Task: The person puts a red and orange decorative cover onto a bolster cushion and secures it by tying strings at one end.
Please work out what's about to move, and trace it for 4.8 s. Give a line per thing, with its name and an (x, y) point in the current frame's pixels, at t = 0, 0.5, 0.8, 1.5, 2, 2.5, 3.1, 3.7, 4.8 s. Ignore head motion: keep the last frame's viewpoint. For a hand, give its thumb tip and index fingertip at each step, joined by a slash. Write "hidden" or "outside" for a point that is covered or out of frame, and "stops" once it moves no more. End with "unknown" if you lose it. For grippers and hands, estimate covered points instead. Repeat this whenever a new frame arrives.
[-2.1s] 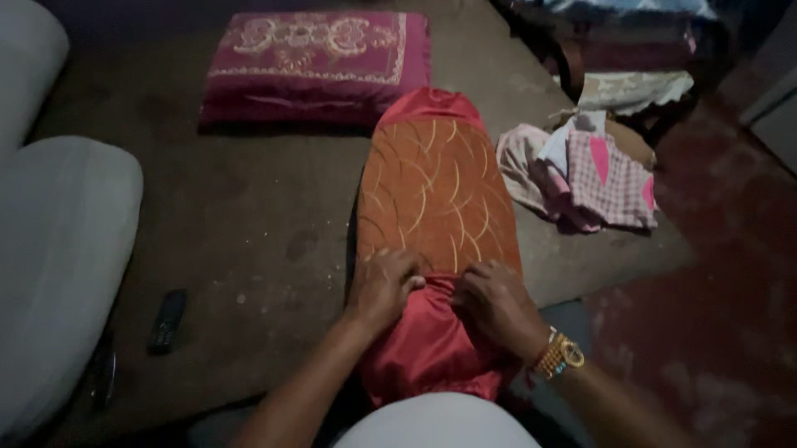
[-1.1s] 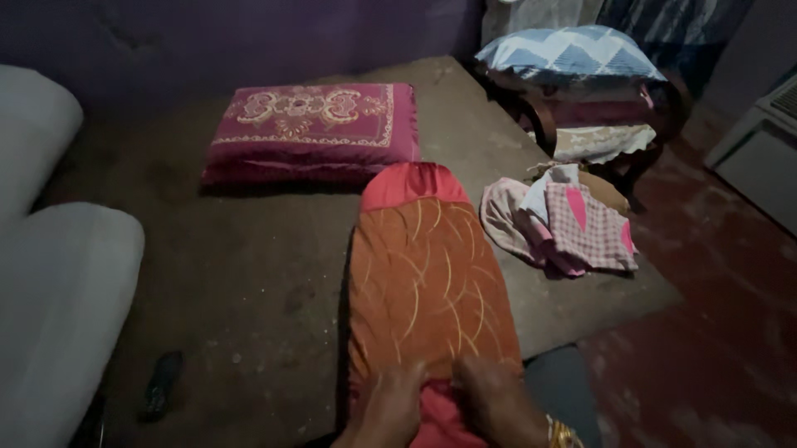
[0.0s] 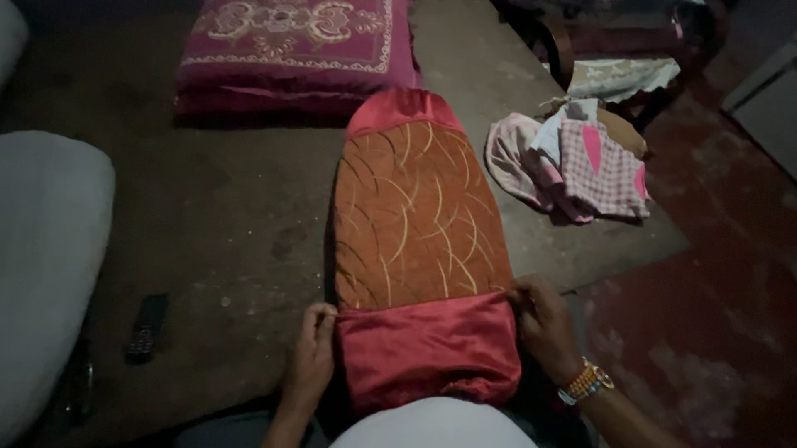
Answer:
bolster in red and orange cover: (421, 246) (424, 236) (424, 214) (401, 215) (406, 237) (409, 229) (408, 233) (401, 252) (389, 218)
left hand: (328, 316)/(334, 315) (333, 317)/(334, 317) (363, 299)/(377, 294) (342, 288)/(338, 269) (322, 286)/(328, 293) (350, 289)/(352, 287) (356, 281)/(352, 280) (343, 331)/(342, 330) (380, 162)/(333, 130)
right hand: (514, 296)/(514, 287) (524, 290)/(516, 294) (436, 273)/(430, 262) (469, 273)/(461, 257) (476, 270)/(480, 266) (474, 265)/(478, 258) (465, 259)/(469, 252) (474, 308)/(472, 301) (388, 140)/(429, 111)

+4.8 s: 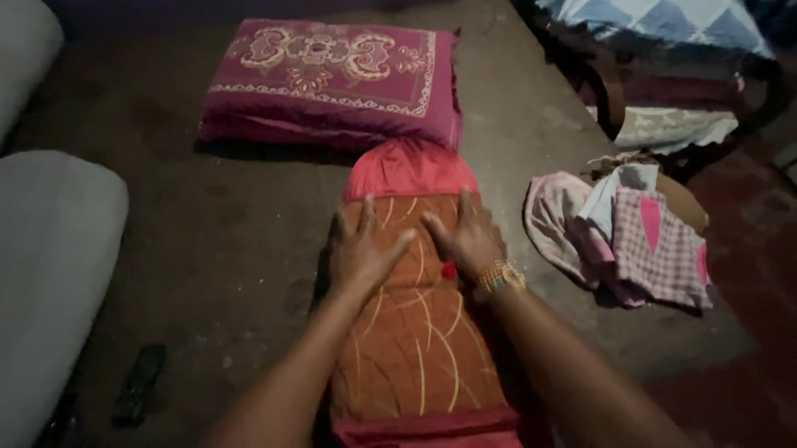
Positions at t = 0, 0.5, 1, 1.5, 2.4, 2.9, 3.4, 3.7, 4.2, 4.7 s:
bolster in red and orange cover: (417, 305) (430, 313) (469, 329) (465, 329) (460, 325) (465, 319) (475, 322) (498, 242) (473, 322) (468, 332)
left hand: (413, 242)/(364, 200) (399, 343)/(329, 314) (479, 436)/(480, 409) (350, 351)/(323, 308) (362, 319)/(347, 278) (347, 303)/(316, 263) (276, 263)/(289, 271) (163, 303)/(232, 277) (329, 354)/(302, 312) (425, 354)/(395, 306)
right hand: (424, 220)/(470, 189) (477, 325)/(504, 299) (445, 235)/(436, 227) (453, 273)/(464, 265) (511, 316)/(531, 285) (617, 313)/(668, 293) (696, 300)/(692, 309) (754, 271)/(748, 276) (708, 297)/(692, 281) (612, 280)/(638, 267)

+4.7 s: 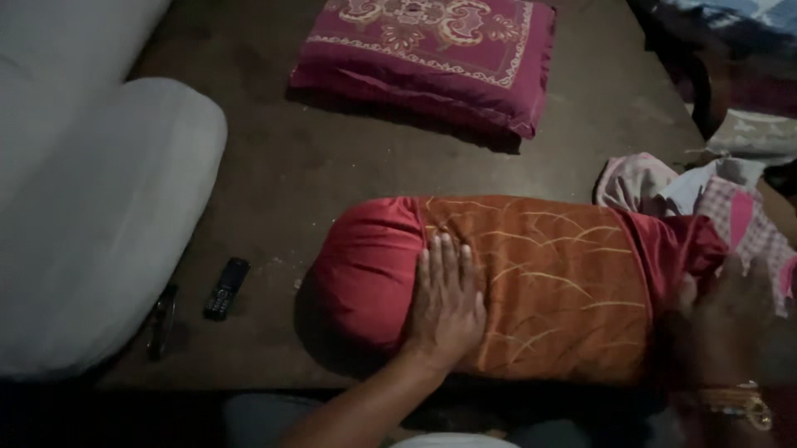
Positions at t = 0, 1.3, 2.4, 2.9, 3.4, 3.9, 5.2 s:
bolster in red and orange cover: (523, 286) (517, 287) (517, 281) (524, 280) (525, 288) (562, 277) (501, 290)
left hand: (479, 294)/(461, 245) (420, 276)/(416, 242) (447, 283)/(446, 242) (462, 292)/(460, 250) (373, 194)/(368, 208) (401, 237)/(396, 216) (414, 244)/(397, 215)
right hand: (687, 270)/(720, 264) (630, 218)/(651, 227) (548, 325)/(585, 283) (587, 359)/(616, 314) (733, 261)/(706, 271) (741, 313)/(765, 305) (436, 377)/(436, 321)

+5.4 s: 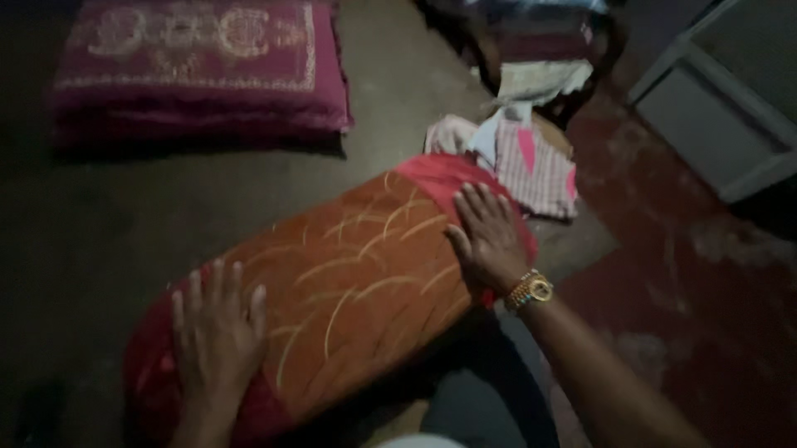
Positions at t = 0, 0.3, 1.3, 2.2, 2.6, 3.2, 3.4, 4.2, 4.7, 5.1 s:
bolster in red and orange cover: (342, 296) (353, 276) (342, 278) (349, 288) (336, 311) (330, 257) (332, 257) (317, 257) (285, 245) (291, 218)
left hand: (260, 288)/(231, 267) (321, 309)/(260, 264) (289, 295)/(259, 264) (134, 368)/(134, 373) outside/(14, 352) (276, 302)/(238, 268) (286, 298)/(248, 263) (321, 344)/(257, 314) (265, 324)/(241, 309) (393, 385)/(370, 380)
right hand: (445, 229)/(453, 193) (322, 324)/(307, 273) (422, 169)/(426, 156) (505, 225)/(512, 202) (523, 164)/(529, 161) (278, 246)/(292, 209) (368, 206)/(387, 184) (460, 209)/(485, 185) (444, 300)/(434, 261) (434, 290)/(431, 238)

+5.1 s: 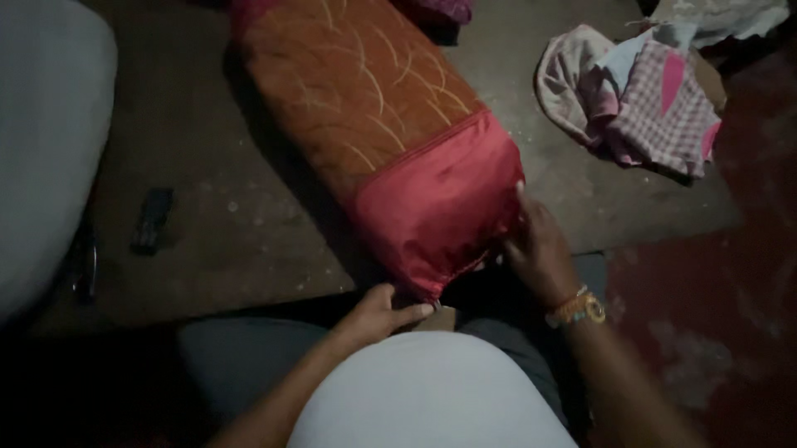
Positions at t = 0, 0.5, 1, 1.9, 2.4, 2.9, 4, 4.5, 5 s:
bolster in red and orange cover: (380, 118) (362, 113) (366, 93) (358, 96) (363, 96) (363, 92) (369, 100) (370, 101) (364, 96)
left hand: (431, 308)/(410, 298) (430, 267)/(433, 281) (414, 291)/(421, 299) (409, 293)/(400, 273) (417, 279)/(419, 294) (411, 293)/(410, 304) (426, 263)/(424, 259) (435, 266)/(433, 279) (415, 304)/(415, 307)
right hand: (502, 234)/(518, 179) (455, 218)/(429, 171) (476, 242)/(481, 210) (420, 253)/(416, 266) (423, 259)/(421, 284) (445, 234)/(447, 250) (446, 225)/(447, 240) (441, 241)/(440, 254) (498, 186)/(485, 196)

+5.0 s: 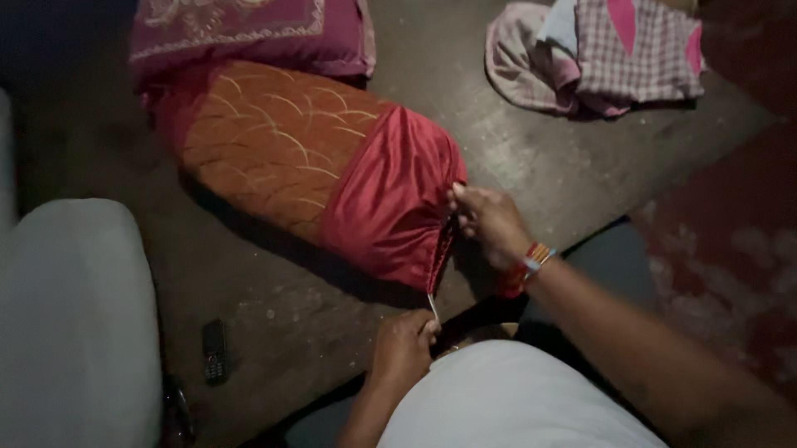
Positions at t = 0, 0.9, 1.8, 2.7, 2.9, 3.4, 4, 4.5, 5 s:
left hand: (431, 326)/(433, 328) (426, 307)/(430, 297) (427, 263)/(422, 262) (424, 280)/(422, 277) (421, 279)/(416, 279) (424, 293)/(428, 295) (431, 299)/(433, 302) (423, 305)/(418, 292) (428, 253)/(418, 253)
right hand: (458, 189)/(452, 201) (427, 256)/(431, 269) (424, 248)/(429, 260) (446, 227)/(444, 232) (434, 232)/(440, 240) (418, 270)/(422, 282) (423, 250)/(428, 262) (426, 235)/(430, 243) (429, 227)/(427, 238)

